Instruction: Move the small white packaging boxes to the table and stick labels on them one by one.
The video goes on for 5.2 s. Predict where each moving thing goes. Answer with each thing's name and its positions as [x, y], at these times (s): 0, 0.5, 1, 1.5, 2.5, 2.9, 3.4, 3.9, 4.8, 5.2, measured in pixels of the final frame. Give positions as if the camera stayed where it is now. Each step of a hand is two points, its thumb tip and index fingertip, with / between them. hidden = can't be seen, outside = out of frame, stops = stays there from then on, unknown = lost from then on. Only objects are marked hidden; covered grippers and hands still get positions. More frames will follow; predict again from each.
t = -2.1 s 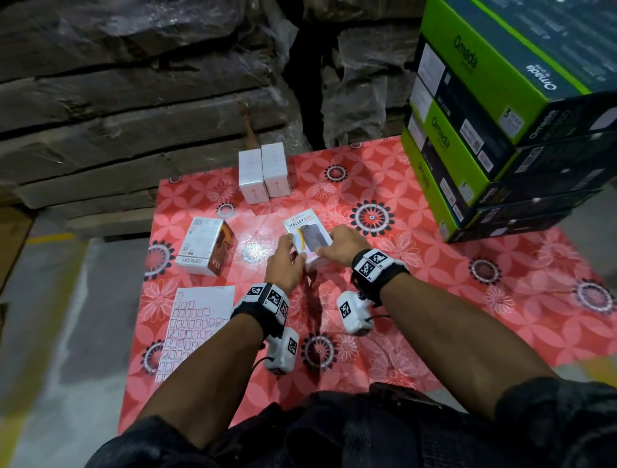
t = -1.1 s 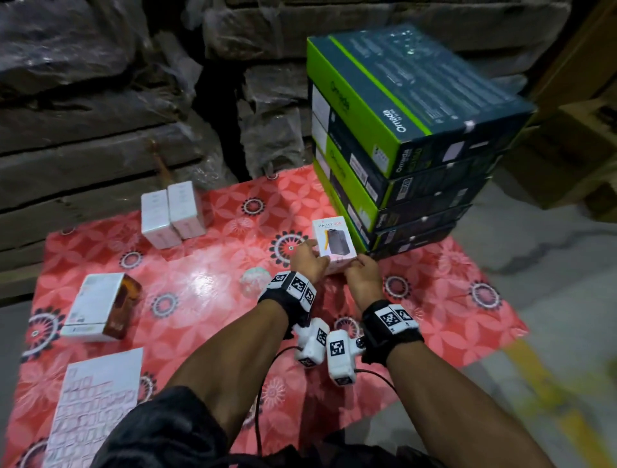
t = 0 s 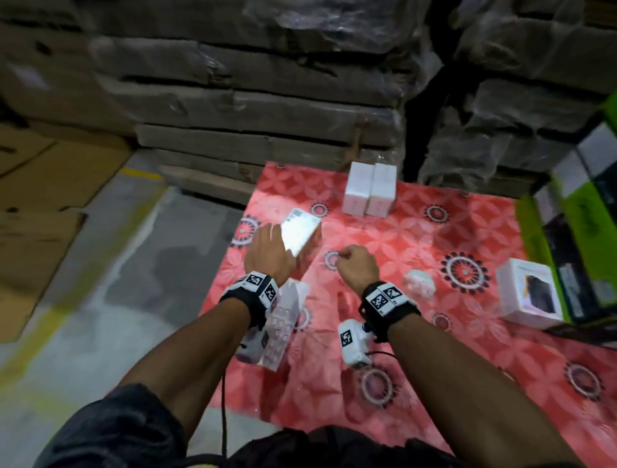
small white Halley product box: [300, 234] [298, 229] [331, 223] [368, 217] [398, 268] [391, 272] [383, 271] stops
left hand: [285, 251]/[277, 228] [285, 246]/[285, 231] [323, 211]/[320, 221] [356, 220]/[347, 221] [383, 292]/[389, 266] [357, 288]/[365, 268] [258, 293]/[262, 279] [253, 294]/[250, 286] stops
right hand: [338, 262]/[333, 254] [304, 244]/[300, 239] [348, 215]/[347, 213] [386, 221]/[372, 233] [411, 297]/[411, 266] [404, 293]/[400, 273] [304, 283]/[301, 276] [264, 276]/[267, 271] [266, 273]/[261, 276] [264, 275]/[263, 278]

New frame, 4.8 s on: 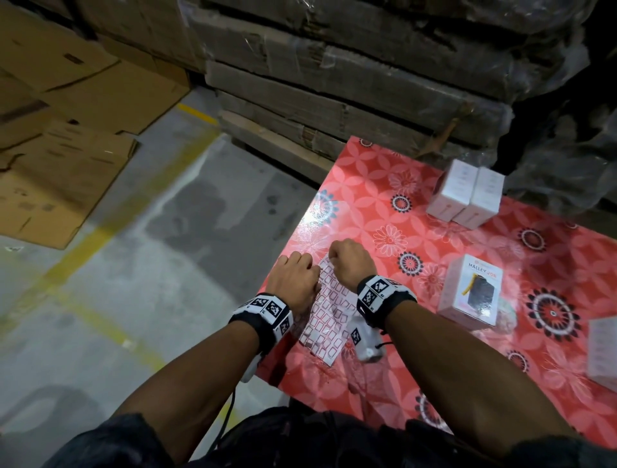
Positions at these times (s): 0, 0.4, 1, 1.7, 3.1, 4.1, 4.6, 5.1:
small white Halley product box: [472, 292] [472, 292] [472, 292] [489, 293] stops
left hand: [320, 280]/[314, 270] [319, 279]/[313, 268] [391, 278]/[391, 256] [473, 320]/[470, 296] [488, 329]/[504, 311] [479, 327]/[498, 312] [479, 327]/[493, 315] [480, 324]/[497, 312]
right hand: [336, 258]/[332, 261] [336, 261]/[334, 265] [476, 274]/[469, 255] [513, 332]/[522, 307] [513, 347]/[508, 329] [515, 342]/[507, 327] [514, 339]/[511, 333] [511, 337]/[508, 334]

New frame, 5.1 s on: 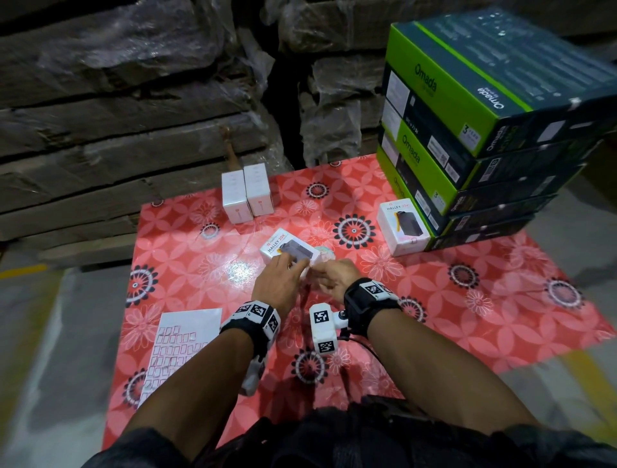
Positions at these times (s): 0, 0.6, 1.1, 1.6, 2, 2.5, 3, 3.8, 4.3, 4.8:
left hand: [299, 279]/[305, 261] [304, 283]/[308, 264] [305, 273]/[298, 267] [303, 272]/[298, 266] [294, 277]/[292, 267] [296, 274]/[288, 275] stops
right hand: [317, 272]/[313, 272] [321, 274]/[319, 273] [313, 267]/[309, 270] [306, 267]/[307, 273] [318, 268]/[316, 272] [300, 283]/[302, 277] [301, 281]/[299, 286] [304, 274]/[302, 281] [306, 268]/[319, 262] [300, 269]/[314, 262]

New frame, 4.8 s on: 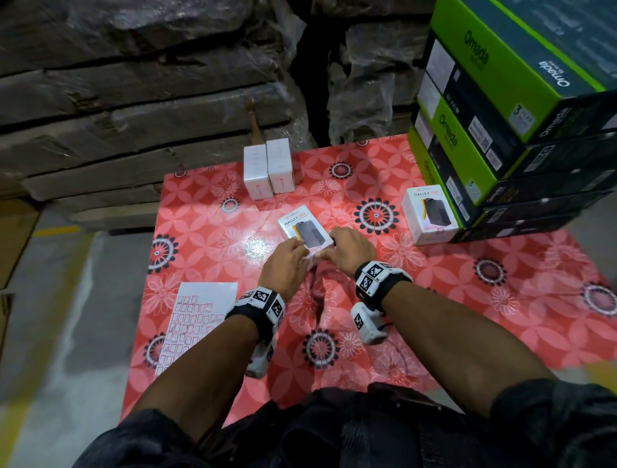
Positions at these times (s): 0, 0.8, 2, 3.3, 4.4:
left hand: [309, 258]/[305, 255] [293, 249]/[285, 238] [293, 252]/[282, 233] [299, 254]/[292, 226] [184, 305]/[184, 291]
right hand: [317, 250]/[332, 245] [311, 261]/[323, 255] [307, 261]/[319, 247] [323, 245]/[316, 221] [235, 280]/[224, 274]

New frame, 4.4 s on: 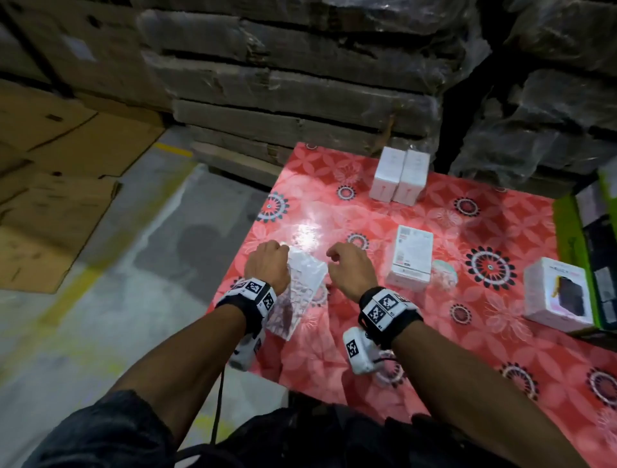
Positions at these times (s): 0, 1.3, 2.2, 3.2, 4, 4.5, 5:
small white Halley product box: [411, 257] [411, 257] [411, 257] [416, 251] [418, 247] stops
left hand: [281, 263]/[284, 250] [266, 276]/[272, 269] [318, 255]/[323, 247] [409, 282]/[408, 257] [419, 276]/[409, 275] [411, 274]/[410, 273] [407, 274]/[408, 273]
right hand: [337, 264]/[327, 253] [292, 257]/[293, 259] [369, 228]/[370, 231] [443, 261]/[440, 262] [434, 273]/[432, 270] [428, 282]/[429, 276] [430, 280]/[430, 277]

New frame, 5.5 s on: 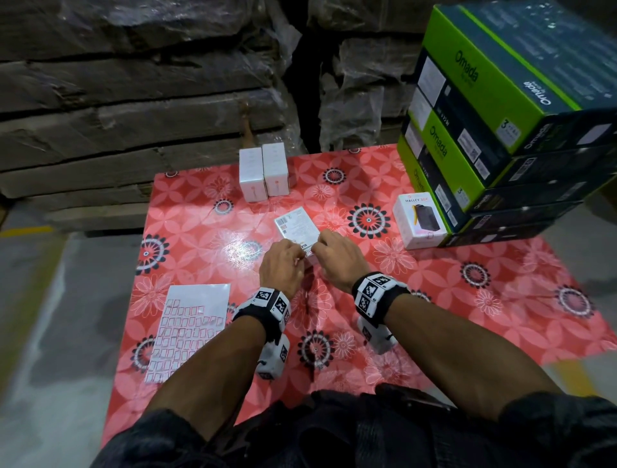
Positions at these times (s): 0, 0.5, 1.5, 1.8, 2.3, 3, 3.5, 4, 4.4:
right hand: [321, 259]/[321, 257] [315, 256]/[321, 260] [312, 256]/[312, 261] [313, 259]/[313, 264] [313, 260]/[313, 261] [313, 252]/[314, 258] [312, 252]/[315, 261] [312, 254]/[316, 261] [324, 237]/[337, 251]

